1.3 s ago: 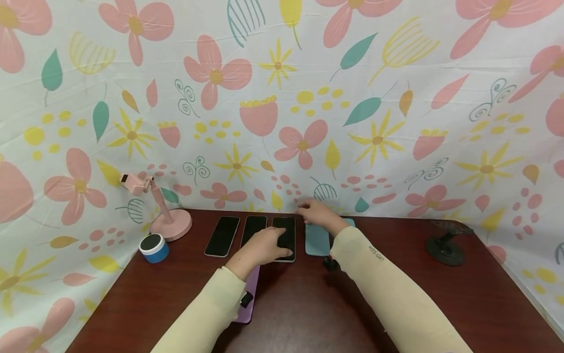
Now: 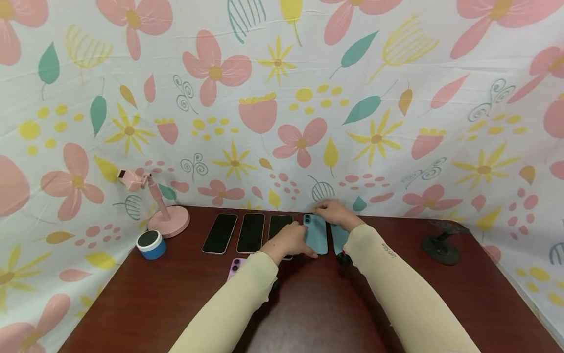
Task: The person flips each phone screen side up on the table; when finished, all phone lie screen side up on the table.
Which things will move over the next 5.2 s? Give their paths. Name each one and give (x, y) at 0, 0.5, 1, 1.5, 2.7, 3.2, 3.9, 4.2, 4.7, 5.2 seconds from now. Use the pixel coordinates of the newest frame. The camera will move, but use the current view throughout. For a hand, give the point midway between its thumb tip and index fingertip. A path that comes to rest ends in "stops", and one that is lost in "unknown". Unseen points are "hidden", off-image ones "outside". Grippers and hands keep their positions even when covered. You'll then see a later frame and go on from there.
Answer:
left hand: (321, 242) (319, 252) (318, 252) (317, 251) (316, 256) (316, 255) (324, 244) stops

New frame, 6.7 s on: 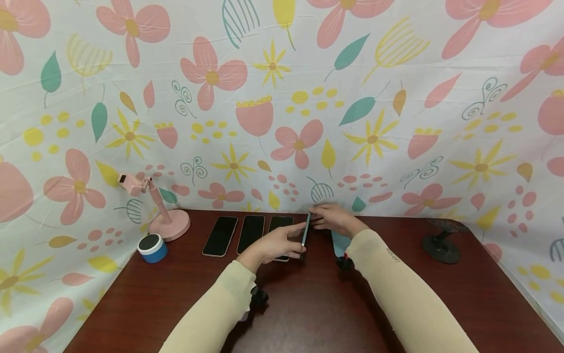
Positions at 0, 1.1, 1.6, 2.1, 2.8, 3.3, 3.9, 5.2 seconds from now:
left hand: (314, 234) (310, 239) (312, 242) (312, 244) (313, 245) (322, 239) (342, 242) (349, 256)
right hand: (319, 210) (322, 218) (320, 220) (319, 221) (319, 219) (327, 210) (347, 210) (352, 220)

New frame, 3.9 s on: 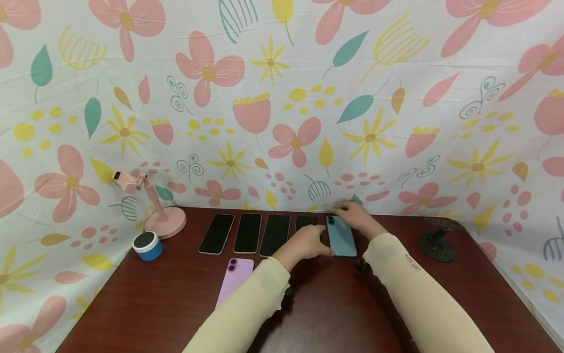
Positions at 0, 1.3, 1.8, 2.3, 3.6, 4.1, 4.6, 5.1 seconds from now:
left hand: (339, 240) (346, 255) (346, 255) (345, 256) (347, 248) (352, 245) (353, 237) (351, 235)
right hand: (344, 209) (349, 218) (354, 217) (349, 214) (350, 211) stops

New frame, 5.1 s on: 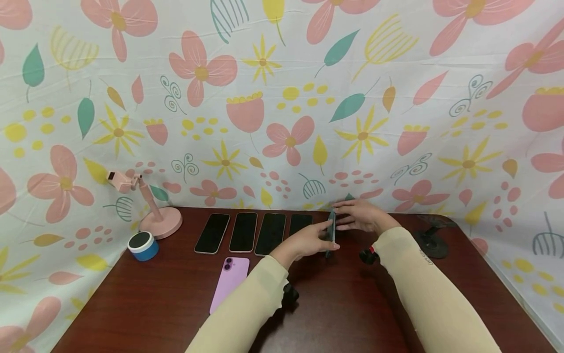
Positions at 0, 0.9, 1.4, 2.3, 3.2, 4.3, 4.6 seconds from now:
left hand: (345, 232) (342, 233) (338, 234) (335, 241) (335, 253) (263, 231) (245, 246)
right hand: (342, 207) (340, 210) (343, 211) (343, 218) (343, 215) (289, 217) (270, 234)

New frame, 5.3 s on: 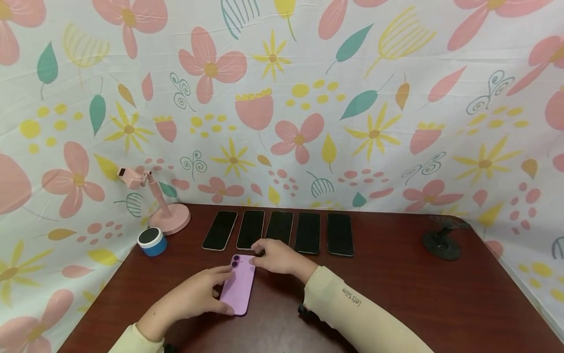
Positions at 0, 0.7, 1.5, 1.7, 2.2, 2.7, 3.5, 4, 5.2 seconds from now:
left hand: (244, 293) (244, 301) (246, 300) (246, 299) (251, 292) (254, 284) (250, 279) (245, 279) (231, 278)

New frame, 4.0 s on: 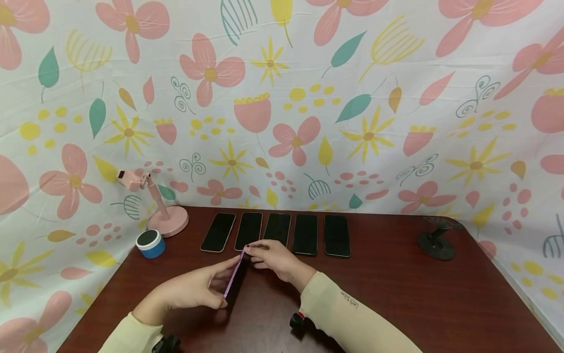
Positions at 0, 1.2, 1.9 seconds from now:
left hand: (243, 278) (229, 278) (229, 286)
right hand: (255, 248) (255, 256) (251, 261)

